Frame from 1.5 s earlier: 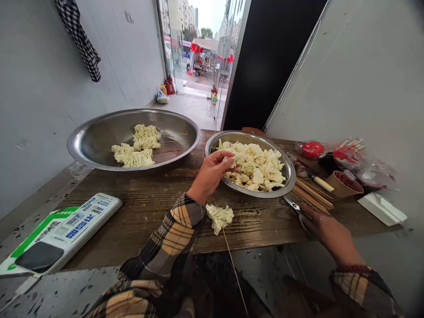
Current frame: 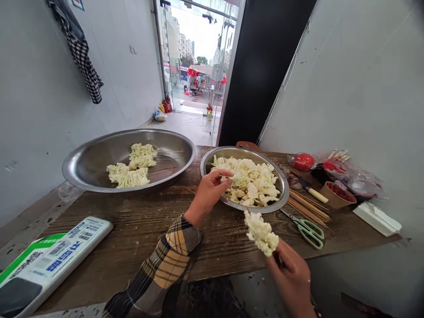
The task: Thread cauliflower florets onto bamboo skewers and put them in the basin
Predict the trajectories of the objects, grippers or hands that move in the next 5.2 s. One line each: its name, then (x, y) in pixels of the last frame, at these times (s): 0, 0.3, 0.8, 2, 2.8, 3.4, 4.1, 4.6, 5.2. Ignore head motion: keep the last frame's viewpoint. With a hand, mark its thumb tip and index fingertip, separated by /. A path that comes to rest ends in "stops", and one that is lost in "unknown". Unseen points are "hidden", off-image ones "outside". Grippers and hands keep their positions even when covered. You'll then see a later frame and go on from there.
bamboo skewer loaded with cauliflower: (261, 234) (251, 203) (249, 203) (252, 203) (246, 206) (246, 205) (244, 207) (245, 207) (243, 201)
left hand: (233, 181)/(233, 177) (233, 183)/(234, 179) (234, 185)/(236, 181) (231, 179)/(228, 174) (232, 183)/(231, 179) (232, 182)/(231, 179) (231, 181)/(232, 183) (233, 184)/(234, 187) (238, 189)/(236, 194)
right hand: (267, 249)/(259, 253) (260, 221)/(254, 216) (255, 219)/(249, 218) (255, 219)/(251, 219) (251, 221)/(244, 227) (251, 221)/(244, 228) (249, 221)/(243, 230) (250, 221)/(244, 230) (248, 215)/(242, 221)

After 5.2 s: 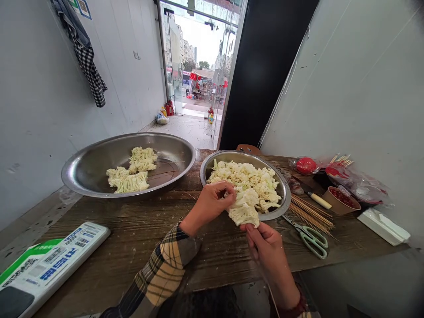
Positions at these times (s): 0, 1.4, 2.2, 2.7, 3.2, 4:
bamboo skewer loaded with cauliflower: (243, 209) (237, 203) (241, 200) (240, 197) (299, 204) (288, 207)
left hand: (238, 196)/(236, 200) (237, 187)/(235, 192) (238, 188)/(236, 194) (219, 174)/(236, 179) (211, 170)/(220, 172) (237, 186)/(238, 186)
right hand: (248, 223)/(242, 228) (238, 220)/(230, 224) (237, 214)/(238, 233) (240, 215)/(239, 229) (296, 220)/(288, 219) (287, 226)/(283, 242)

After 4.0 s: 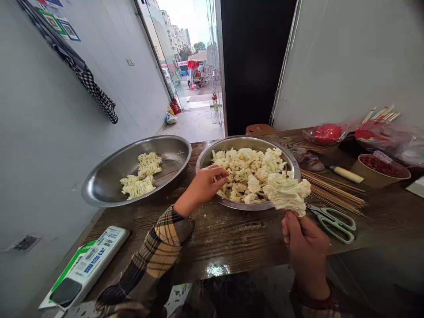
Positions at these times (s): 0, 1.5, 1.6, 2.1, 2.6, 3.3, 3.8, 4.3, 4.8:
bamboo skewer loaded with cauliflower: (288, 193) (298, 183) (302, 178) (301, 141) (296, 143) (291, 144) (272, 163) (250, 197) (246, 201)
small cauliflower floret: hidden hidden hidden hidden hidden (246, 151) (237, 155) (224, 172) (222, 180)
left hand: (227, 178)/(230, 178) (242, 177)/(239, 180) (243, 182)/(241, 186) (238, 163)/(240, 163) (234, 152)/(236, 152) (246, 152)/(247, 155) (236, 155)/(234, 155) (227, 167)/(228, 171) (222, 176)/(226, 177)
right hand: (286, 216)/(284, 233) (299, 199)/(291, 206) (301, 194)/(293, 201) (298, 158)/(292, 167) (294, 159)/(287, 162) (292, 161)/(284, 167) (279, 177)/(274, 188) (258, 215)/(265, 235) (252, 220)/(260, 239)

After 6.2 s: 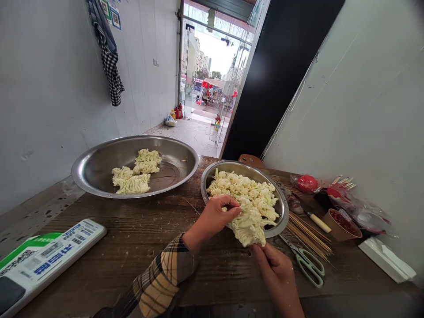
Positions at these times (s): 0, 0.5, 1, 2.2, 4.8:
bamboo skewer loaded with cauliflower: (248, 226) (245, 220) (234, 213) (234, 216) (133, 169)
small cauliflower floret: (240, 206) (235, 204) (232, 197) hidden hidden
left hand: (241, 210)/(240, 213) (232, 193)/(239, 201) (232, 195)/(232, 199) (231, 198)/(230, 203) unknown
right hand: (254, 247)/(253, 263) (252, 237)/(246, 248) (239, 239)/(234, 235) (236, 239)/(231, 243) (145, 170)/(149, 175)

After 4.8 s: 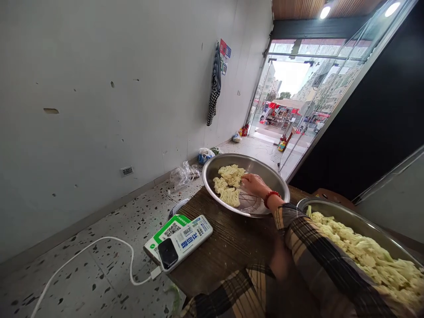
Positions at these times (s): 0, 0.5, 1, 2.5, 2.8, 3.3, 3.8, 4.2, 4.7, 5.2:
large cauliflower floret: hidden hidden hidden hidden hidden hidden hidden (389, 287) outside outside
right hand: (242, 180)/(242, 185) (238, 188)/(238, 186) (252, 186)/(247, 180) outside outside outside outside unknown

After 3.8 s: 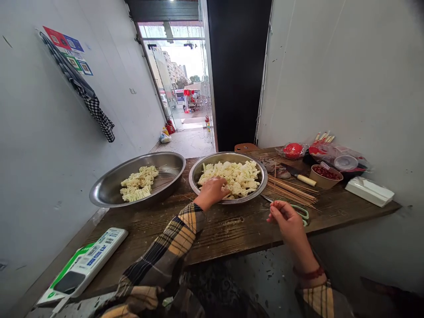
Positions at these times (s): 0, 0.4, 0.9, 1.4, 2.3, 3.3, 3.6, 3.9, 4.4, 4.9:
green-handled scissors: (290, 210) (290, 210) (290, 210) (290, 210) (290, 210) (290, 210) (290, 210) (283, 209) (289, 211) (259, 204)
bare bamboo skewer: (274, 194) (274, 209) (249, 222) (241, 215) (237, 211) (237, 217) hidden hidden hidden hidden
large cauliflower floret: hidden (228, 187) (223, 180) (223, 180) (218, 179) (210, 177) (210, 179) stops
left hand: (228, 190)/(226, 186) (226, 188)/(227, 184) (223, 182)/(221, 175) (223, 182)/(222, 174) (218, 184)/(219, 174) (211, 181)/(210, 175) (212, 183)/(212, 177) stops
right hand: (271, 206)/(271, 206) (272, 216)/(271, 214) (249, 224)/(245, 215) (242, 218)/(236, 210) (238, 214)/(232, 208) (243, 223)/(235, 220) (248, 217)/(244, 214) (288, 215)/(285, 208) (294, 216)/(293, 208) (259, 206)/(258, 199)

